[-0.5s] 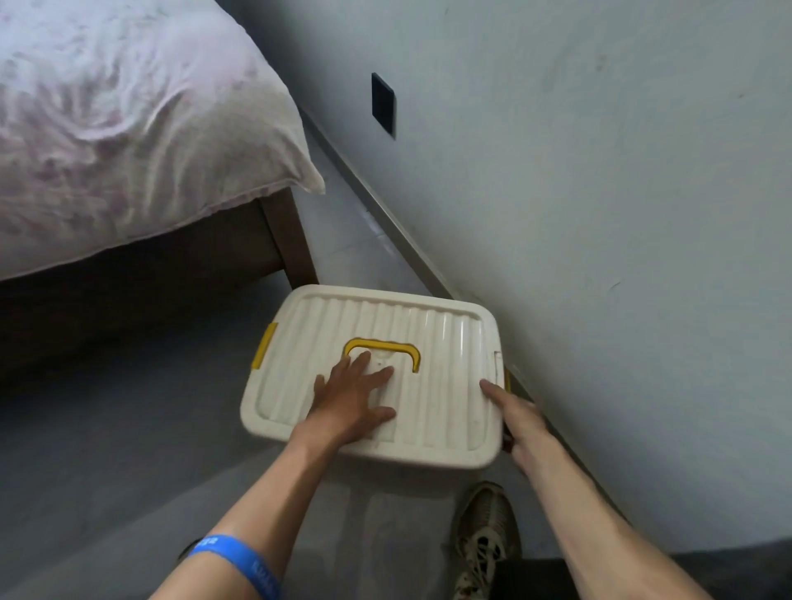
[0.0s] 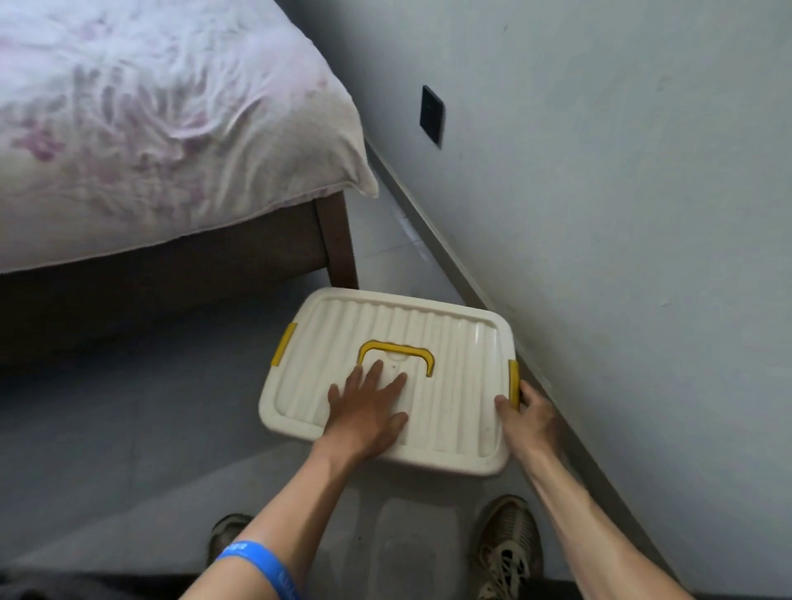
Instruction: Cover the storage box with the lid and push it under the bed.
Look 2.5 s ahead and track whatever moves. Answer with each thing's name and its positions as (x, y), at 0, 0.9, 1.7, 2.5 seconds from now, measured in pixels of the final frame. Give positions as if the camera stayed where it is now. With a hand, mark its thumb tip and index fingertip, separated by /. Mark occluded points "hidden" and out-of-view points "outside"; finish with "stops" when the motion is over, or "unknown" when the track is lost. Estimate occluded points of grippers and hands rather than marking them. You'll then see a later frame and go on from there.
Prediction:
yellow storage box with white lid: (392, 379) (254, 400) (220, 363) (219, 326)
left hand: (403, 410)/(400, 369) (113, 492)/(115, 494) (148, 458)/(100, 432) (139, 358)/(119, 345)
right hand: (500, 396)/(503, 382) (371, 398)/(375, 416) (315, 378)/(341, 334) (283, 292)/(299, 284)

